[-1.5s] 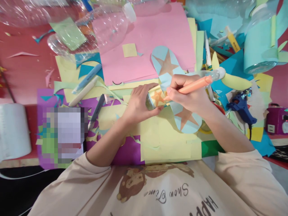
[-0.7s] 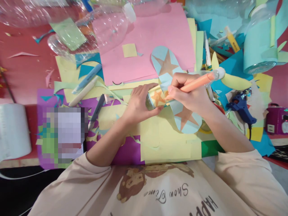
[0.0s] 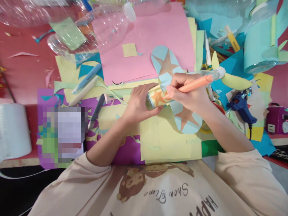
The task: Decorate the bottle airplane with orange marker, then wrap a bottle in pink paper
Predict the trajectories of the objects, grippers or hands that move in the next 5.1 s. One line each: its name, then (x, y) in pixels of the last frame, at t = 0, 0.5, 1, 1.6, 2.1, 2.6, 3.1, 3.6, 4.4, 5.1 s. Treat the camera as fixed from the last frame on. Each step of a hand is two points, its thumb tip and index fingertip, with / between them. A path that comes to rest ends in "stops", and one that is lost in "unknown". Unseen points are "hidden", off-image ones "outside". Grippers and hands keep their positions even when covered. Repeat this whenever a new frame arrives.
orange marker: (189, 86) (188, 88) (189, 86) (189, 87) (192, 85) (218, 77) (192, 97) (193, 95) (192, 94) (194, 91)
bottle airplane with blue paper wings: (177, 89) (177, 89) (177, 89) (177, 89) (177, 89) (177, 89) (167, 64) (164, 66) (160, 70) (158, 68)
left hand: (162, 107)/(159, 86) (163, 108)/(159, 87) (163, 107)/(159, 86) (163, 107)/(158, 86) (162, 107)/(159, 86) (162, 105)/(157, 85) (156, 97)/(135, 66) (159, 120)/(149, 93) (165, 113)/(168, 98) (164, 120)/(171, 96)
right hand: (166, 88)/(180, 95) (167, 94)/(180, 98) (165, 86)/(178, 94) (167, 91)/(179, 97) (167, 88)/(180, 95) (213, 56)/(187, 58) (176, 102)/(180, 83) (177, 101)/(185, 78) (172, 101)/(182, 78) (174, 98)/(186, 75)

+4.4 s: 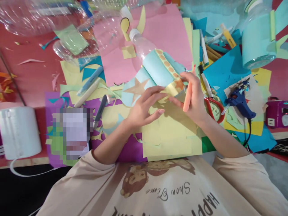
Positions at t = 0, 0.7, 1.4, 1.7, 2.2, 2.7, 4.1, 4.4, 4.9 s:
orange marker: (189, 91) (191, 88) (195, 83) (187, 87) (187, 86) (188, 84) (194, 95) stops
bottle airplane with blue paper wings: (158, 69) (156, 67) (155, 87) (148, 96) (147, 97) (147, 97) (144, 95) stops
left hand: (164, 110)/(167, 96) (163, 116)/(169, 93) (125, 104)/(140, 91) (153, 109)/(161, 102) (160, 111)/(169, 102) (157, 105)/(165, 98) (166, 110)/(169, 97) stops
right hand: (170, 98)/(179, 75) (173, 95)/(183, 73) (182, 90)/(186, 70) (174, 95)/(176, 76) (173, 91)/(175, 74) (175, 87)/(180, 71) (177, 96)/(173, 92) (175, 97)/(171, 94) (176, 95)/(173, 94)

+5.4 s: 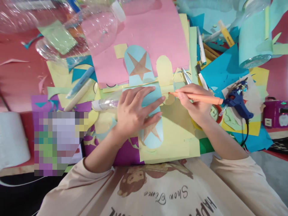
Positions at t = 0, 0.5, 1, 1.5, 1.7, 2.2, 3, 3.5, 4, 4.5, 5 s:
orange marker: (197, 97) (202, 96) (203, 96) (201, 98) (199, 101) (199, 101) (194, 106) (190, 110) (186, 113) (197, 107) (194, 104)
left hand: (162, 112)/(164, 98) (162, 112)/(164, 99) (162, 112)/(164, 98) (159, 109)/(162, 98) (157, 108)/(162, 97) (157, 108)/(161, 97) (157, 107)/(161, 97) (157, 107)/(162, 96) (156, 106)/(161, 97) (157, 109)/(162, 100) (160, 112)/(164, 105)
right hand: (178, 94)/(176, 95) (182, 92)/(180, 95) (184, 91)/(182, 94) (188, 95)/(184, 89) (186, 96)/(182, 92) (186, 95)/(181, 93) (181, 100)/(177, 99) (177, 104)/(173, 105) (174, 106)/(170, 108) (182, 103)/(177, 101) (178, 101)/(176, 98)

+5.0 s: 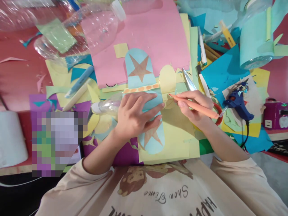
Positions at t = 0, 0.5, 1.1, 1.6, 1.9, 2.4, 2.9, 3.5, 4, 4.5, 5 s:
orange marker: (194, 106) (193, 105) (192, 107) (192, 110) (190, 111) (188, 113) (199, 110) (193, 106) (194, 108) (195, 110) (196, 111)
right hand: (178, 102)/(176, 98) (177, 102)/(175, 97) (177, 102)/(176, 101) (175, 105)/(174, 105) (174, 105)/(174, 106) (171, 108)/(173, 111) (181, 103)/(179, 104) (178, 101)/(177, 100) (179, 102)/(178, 103) (179, 104)/(179, 105) (179, 104)/(180, 107)

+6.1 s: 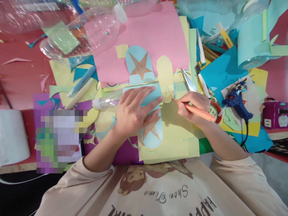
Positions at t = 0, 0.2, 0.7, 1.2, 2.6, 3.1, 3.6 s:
orange marker: (195, 110) (197, 111) (186, 107) (184, 107) (194, 110) (200, 110) (195, 105)
right hand: (178, 102)/(182, 108) (180, 103)/(183, 109) (172, 105)/(171, 102) (170, 105)/(169, 102) (177, 102)/(181, 108) (182, 103)/(182, 106) (179, 101)/(177, 100)

